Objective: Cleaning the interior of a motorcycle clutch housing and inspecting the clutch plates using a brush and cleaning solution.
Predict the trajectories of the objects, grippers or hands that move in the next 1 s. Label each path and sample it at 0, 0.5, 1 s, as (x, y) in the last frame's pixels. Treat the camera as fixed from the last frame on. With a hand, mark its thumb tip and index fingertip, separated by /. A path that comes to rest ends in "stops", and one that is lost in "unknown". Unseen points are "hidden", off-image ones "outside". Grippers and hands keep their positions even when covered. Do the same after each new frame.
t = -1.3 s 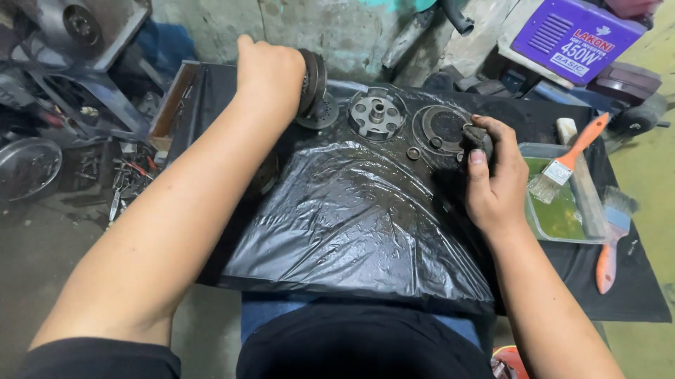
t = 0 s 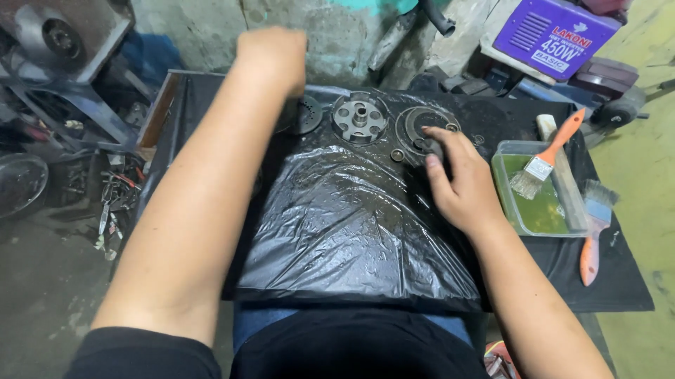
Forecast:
dark cylindrical metal part: (433, 154) (418, 166) (413, 171)
right hand: (431, 158)/(425, 132) (406, 172)/(401, 147) (404, 176)/(396, 151)

